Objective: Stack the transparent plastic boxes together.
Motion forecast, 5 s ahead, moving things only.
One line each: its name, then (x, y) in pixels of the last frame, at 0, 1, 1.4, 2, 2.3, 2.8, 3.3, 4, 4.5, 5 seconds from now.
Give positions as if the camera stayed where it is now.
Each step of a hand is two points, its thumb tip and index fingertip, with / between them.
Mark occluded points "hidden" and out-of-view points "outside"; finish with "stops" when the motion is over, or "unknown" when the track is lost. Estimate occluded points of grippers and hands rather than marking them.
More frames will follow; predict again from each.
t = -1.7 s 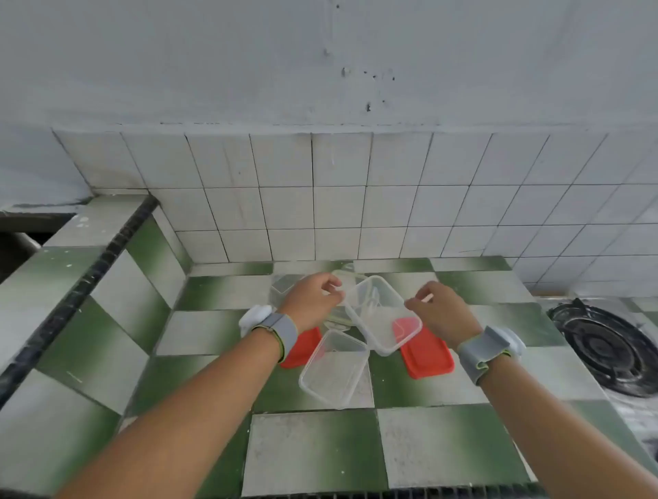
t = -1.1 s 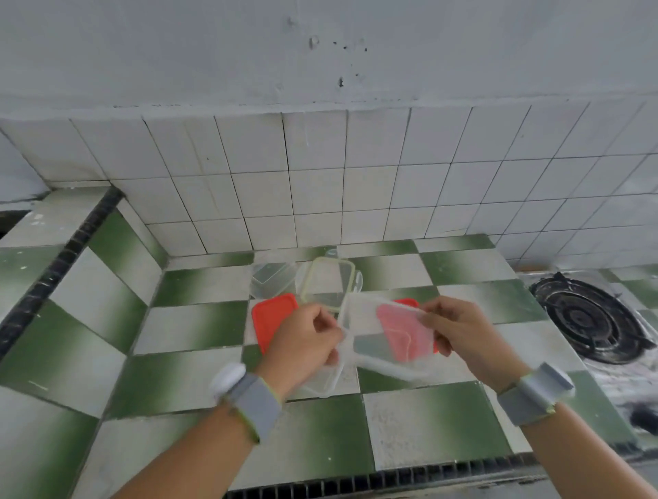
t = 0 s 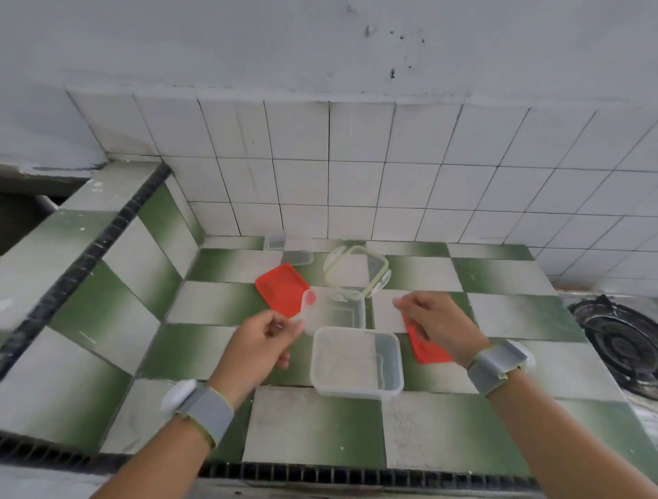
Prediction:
large clear plastic box: (356, 362) (356, 362) (356, 362) (356, 362) (356, 362) (363, 374) (362, 376) (366, 391) (365, 382) (365, 381)
clear lid with yellow rim: (356, 272) (373, 220) (372, 282) (356, 357) (358, 355) (363, 368) (362, 369) (366, 382) (366, 374) (365, 372)
left hand: (302, 326)/(293, 337) (349, 211)/(358, 203) (332, 285)/(328, 266) (312, 341)/(311, 343) (317, 335)/(320, 334) (317, 350)/(322, 345) (317, 350)/(310, 366) (333, 365)/(324, 386) (330, 364)/(325, 363) (327, 361)/(325, 366)
right hand: (395, 301)/(397, 316) (421, 204)/(394, 245) (408, 286)/(396, 272) (388, 353)/(390, 338) (397, 348)/(396, 346) (402, 360)/(393, 354) (400, 362)/(409, 376) (407, 371)/(414, 406) (405, 361)/(397, 384) (406, 362)/(409, 398)

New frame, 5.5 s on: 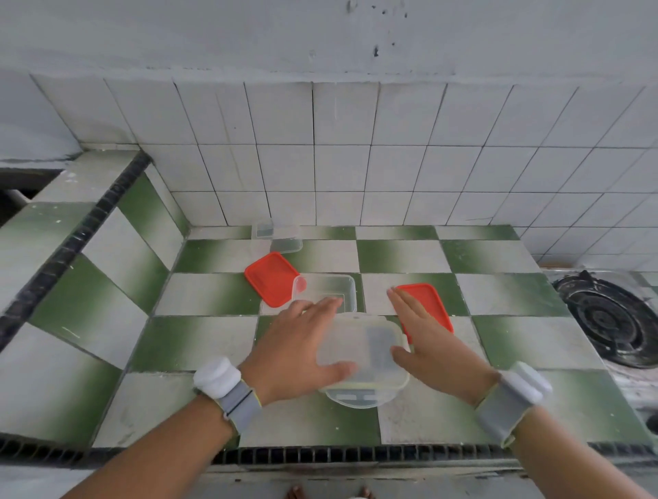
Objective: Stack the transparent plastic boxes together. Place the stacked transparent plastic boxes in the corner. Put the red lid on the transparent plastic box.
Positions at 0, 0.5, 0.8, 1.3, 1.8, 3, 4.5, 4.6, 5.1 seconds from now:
large clear plastic box: (363, 362) (361, 368) (362, 370) (356, 324) (355, 328) (300, 283) (211, 234) stops
clear lid with yellow rim: (363, 353) (361, 358) (362, 361) (356, 316) (355, 319) (300, 271) (211, 226) stops
small clear plastic box: (277, 238) (277, 238) (277, 238) (277, 238) (277, 238) (277, 238) (277, 238) (281, 233) (299, 220)
left hand: (357, 360)/(342, 293) (356, 399)/(358, 313) (356, 400)/(361, 319) (358, 345)/(341, 280) (327, 312)/(315, 308) (257, 263)/(265, 260) (235, 233)/(232, 230) (243, 238)/(241, 230) (261, 208)/(265, 190)
right hand: (390, 345)/(388, 285) (370, 403)/(360, 311) (372, 404)/(361, 320) (361, 353)/(372, 273) (393, 318)/(395, 335) (334, 279)/(329, 282) (285, 248)/(282, 218) (288, 249)/(285, 222) (314, 196)/(308, 211)

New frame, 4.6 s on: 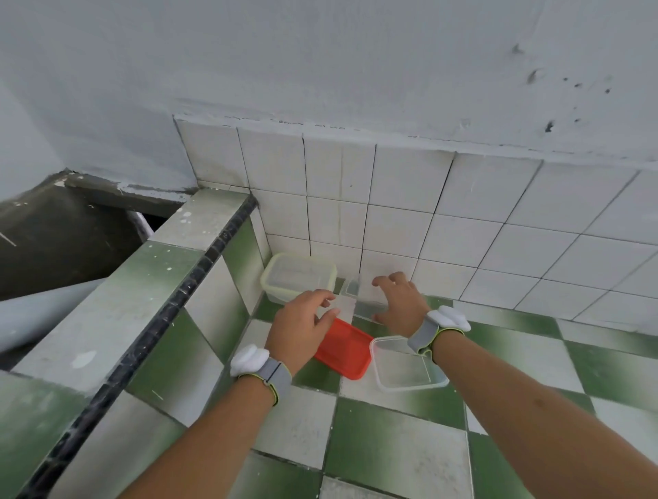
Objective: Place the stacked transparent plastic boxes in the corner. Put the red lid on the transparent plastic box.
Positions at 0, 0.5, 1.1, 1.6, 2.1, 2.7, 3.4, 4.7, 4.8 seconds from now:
small clear plastic box: (366, 291) (411, 307) (446, 459) (455, 482) (455, 482) (455, 482) (454, 469) (449, 466) (449, 466)
red plastic lid: (564, 455) (564, 455) (564, 455) (549, 454) (498, 458) (459, 468) (466, 468) (476, 494) (476, 494)
left hand: (336, 305)/(333, 293) (377, 294)/(381, 269) (411, 423)/(410, 427) (407, 401)/(394, 417) (442, 383)/(456, 389) (406, 421)/(399, 419) (411, 417)/(403, 429) (329, 345)/(313, 337) (315, 347)/(308, 338)
right hand: (375, 317)/(375, 284) (440, 288)/(425, 300) (485, 452)/(476, 461) (515, 449)/(566, 433) (489, 486)/(480, 389) (484, 441)/(479, 431) (488, 433)/(487, 461) (511, 412)/(502, 417) (511, 407)/(502, 411)

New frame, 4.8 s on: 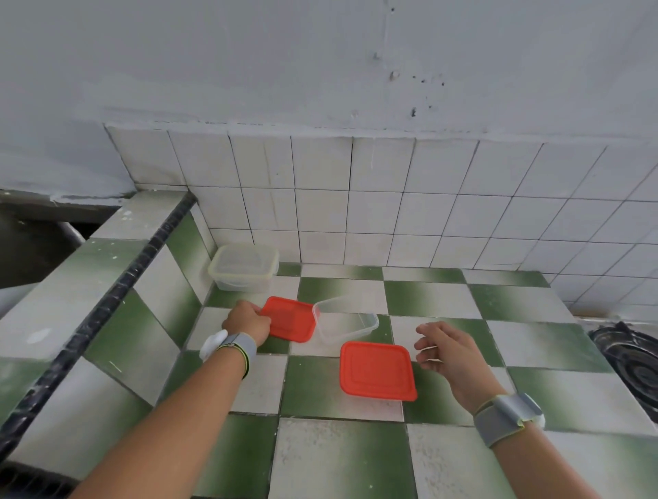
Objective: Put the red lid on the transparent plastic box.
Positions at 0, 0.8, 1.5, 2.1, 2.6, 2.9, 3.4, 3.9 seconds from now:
small clear plastic box: (344, 320) (345, 323) (346, 326) (367, 326) (381, 369) (370, 365) (264, 249) (241, 239)
small clear plastic box: (377, 380) (377, 380) (377, 380) (377, 380) (377, 380) (368, 386) (265, 266) (243, 255)
red plastic lid: (377, 370) (377, 370) (377, 370) (377, 370) (377, 370) (373, 383) (257, 257) (235, 241)
red plastic lid: (288, 319) (260, 309) (346, 314) (368, 313) (385, 358) (372, 352) (261, 234) (236, 223)
left hand: (266, 320)/(260, 315) (228, 324)/(225, 310) (317, 318)/(315, 325) (329, 320)/(329, 316) (345, 353)/(343, 350) (335, 345)/(333, 344) (237, 234)/(235, 239) (201, 228)/(214, 231)
right hand: (420, 329)/(416, 335) (285, 311)/(287, 312) (368, 308)/(370, 311) (391, 314)/(402, 315) (409, 362)/(415, 360) (398, 355)/(396, 357) (289, 234)/(290, 246) (264, 226)/(265, 238)

